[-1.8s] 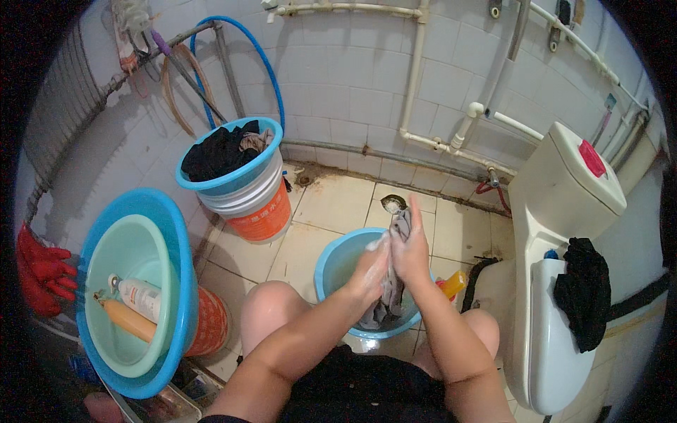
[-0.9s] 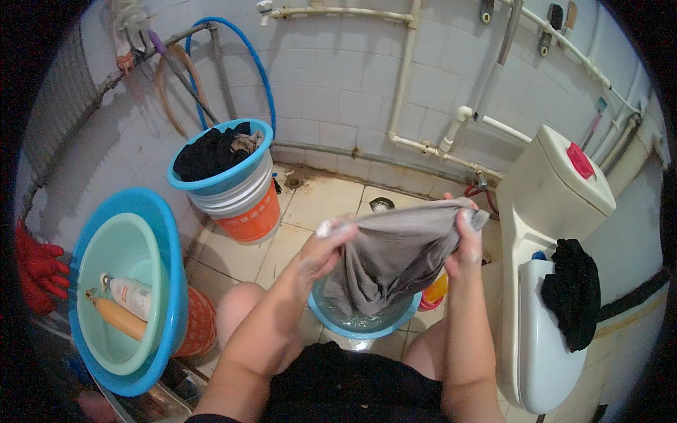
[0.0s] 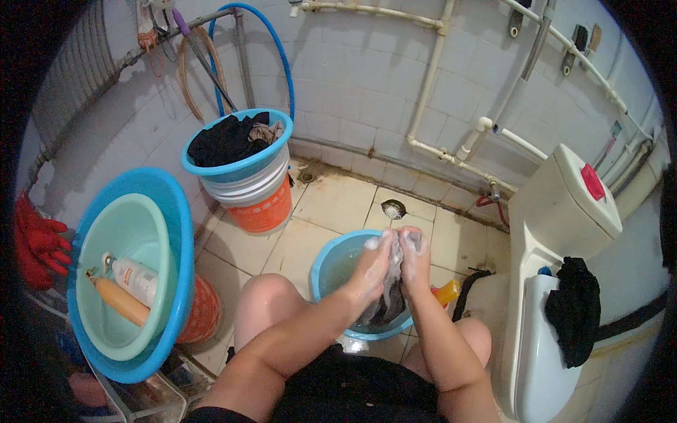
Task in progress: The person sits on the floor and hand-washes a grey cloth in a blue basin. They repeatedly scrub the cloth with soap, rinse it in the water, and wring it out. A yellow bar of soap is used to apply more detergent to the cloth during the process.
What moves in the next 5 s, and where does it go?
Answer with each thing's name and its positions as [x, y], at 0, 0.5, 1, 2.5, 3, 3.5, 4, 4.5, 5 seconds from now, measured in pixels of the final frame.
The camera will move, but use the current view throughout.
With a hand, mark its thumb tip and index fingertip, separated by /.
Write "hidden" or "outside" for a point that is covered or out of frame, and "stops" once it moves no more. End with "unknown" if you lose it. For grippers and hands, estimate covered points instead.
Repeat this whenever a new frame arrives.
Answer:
grey cloth: [389, 288] [393, 279] [393, 253] [382, 291] [402, 277] [391, 294] [369, 262] [368, 266] [394, 277]
left hand: [389, 233]/[402, 236] [401, 262]/[398, 252] [363, 210]/[384, 208] [386, 234]/[393, 240] [406, 262]/[407, 260] [390, 236]/[394, 238] [333, 201]/[347, 207] [367, 230]/[375, 232] [388, 241]/[402, 246]
right hand: [400, 233]/[401, 228] [439, 234]/[435, 228] [441, 226]/[448, 207] [380, 249]/[387, 252] [476, 212]/[468, 213] [381, 240]/[393, 245] [407, 275]/[415, 266] [346, 285]/[359, 275] [403, 227]/[413, 225]

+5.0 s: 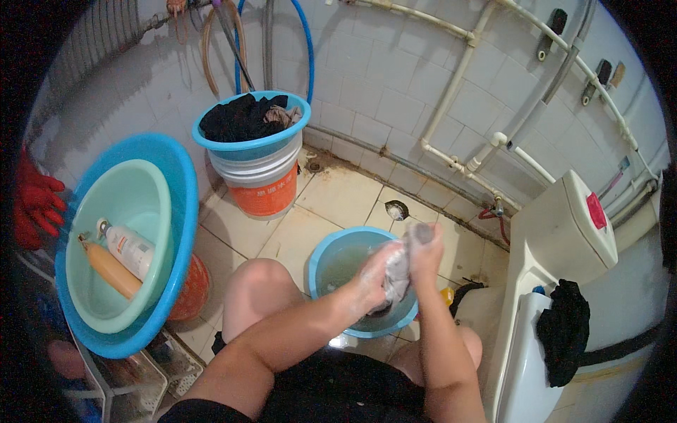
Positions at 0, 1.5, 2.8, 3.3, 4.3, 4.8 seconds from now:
grey cloth: [396, 277] [396, 256] [374, 279] [428, 268] [392, 283] [381, 276]
left hand: [395, 240]/[407, 247] [378, 211]/[401, 219] [359, 198]/[372, 217] [382, 285]/[378, 272] [383, 229]/[395, 234] [392, 210]/[407, 220]
right hand: [410, 228]/[420, 227] [441, 240]/[440, 226] [396, 269]/[390, 253] [515, 236]/[495, 217] [424, 236]/[430, 232] [390, 268]/[404, 231]

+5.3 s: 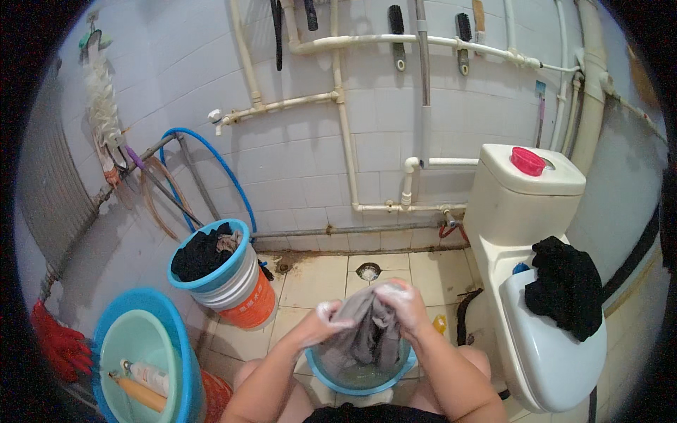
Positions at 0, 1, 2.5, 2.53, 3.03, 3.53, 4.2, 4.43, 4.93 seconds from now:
grey cloth: [363, 330] [360, 344] [357, 351] stops
left hand: [354, 320]/[352, 317] [370, 313]/[375, 305] [345, 311]/[352, 312] stops
right hand: [378, 290]/[377, 284] [366, 300]/[369, 292] [355, 319]/[359, 316] stops

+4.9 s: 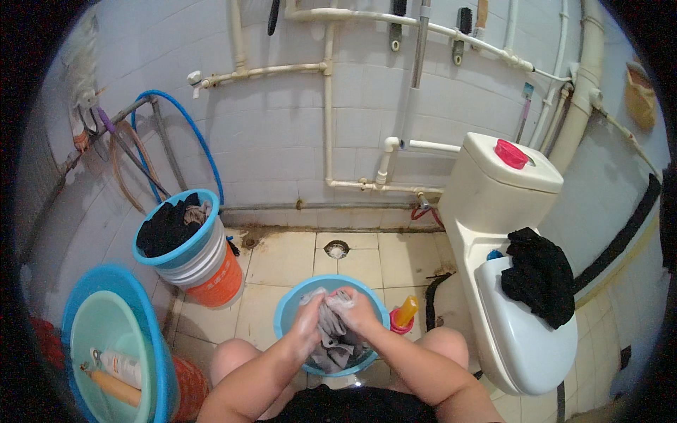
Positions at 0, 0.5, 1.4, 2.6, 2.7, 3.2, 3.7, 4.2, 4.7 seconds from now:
left hand: [322, 292]/[330, 293] [320, 293]/[327, 295] [322, 292]/[327, 295] [321, 294]/[329, 295] [324, 294]/[332, 295] [334, 294]/[339, 296] [337, 300]/[341, 300] stops
right hand: [327, 301]/[333, 298] [327, 301]/[333, 299] [327, 301]/[333, 298] [326, 302]/[333, 299] [329, 302]/[335, 300] [340, 310]/[345, 304] [341, 313]/[345, 308] stops

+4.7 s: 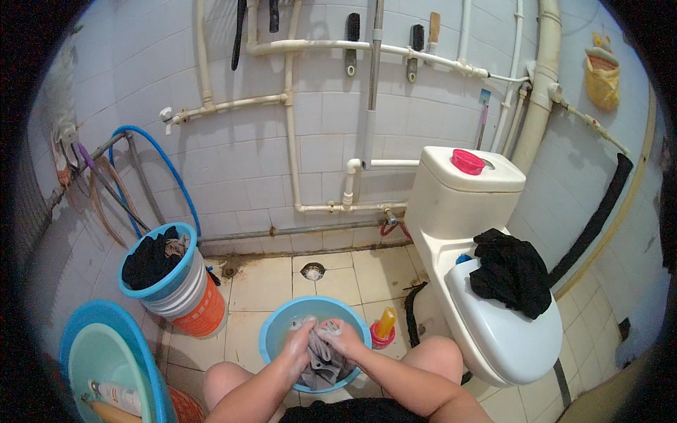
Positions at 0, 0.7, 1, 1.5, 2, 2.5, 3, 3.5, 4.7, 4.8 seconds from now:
grey cloth: [323, 357] [325, 357] [324, 357] [324, 354] [322, 356] [322, 357] [321, 355] [321, 355] [321, 343] [326, 346]
left hand: [314, 318]/[317, 319] [316, 319]/[320, 319] [315, 319]/[319, 320] [316, 318]/[322, 319] [313, 319]/[319, 319] [315, 320]/[321, 321] [312, 318]/[317, 318] [311, 319]/[316, 318] [303, 307]/[311, 309] [321, 321]/[322, 318]
right hand: [317, 331]/[321, 327] [319, 330]/[324, 327] [317, 330]/[324, 327] [319, 330]/[323, 327] [318, 332]/[321, 328] [317, 332]/[322, 328] [315, 331]/[319, 327] [314, 331]/[319, 327] [335, 307]/[337, 301] [340, 302]/[342, 296]

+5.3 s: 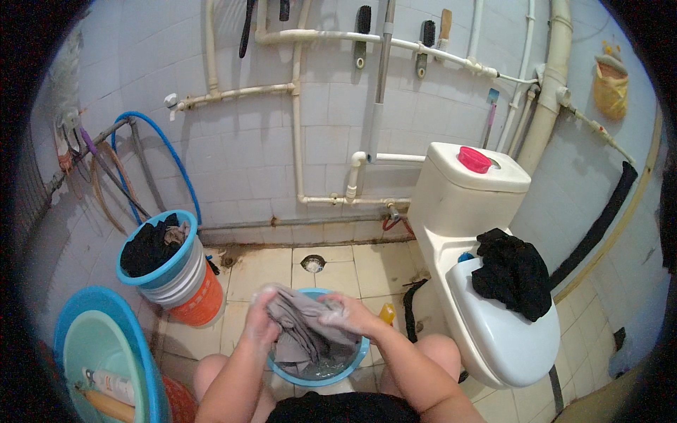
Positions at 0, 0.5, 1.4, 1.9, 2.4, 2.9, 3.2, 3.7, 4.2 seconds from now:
grey cloth: [307, 328] [299, 349] [306, 323] [318, 352] [314, 339] [316, 359] [307, 355] [313, 331] [301, 354]
left hand: [275, 291]/[285, 287] [280, 291]/[293, 296] [268, 284]/[285, 284] [294, 307]/[312, 306] [295, 298]/[308, 301] [296, 304]/[311, 307] [286, 299]/[300, 300] [279, 299]/[295, 305] [288, 304]/[300, 304]
right hand: [323, 317]/[325, 301] [290, 333]/[289, 322] [334, 296]/[339, 296] [295, 308]/[305, 303] [314, 305]/[316, 296] [290, 317]/[299, 313] [289, 319]/[295, 303] [317, 291]/[317, 289] [284, 318]/[292, 311]

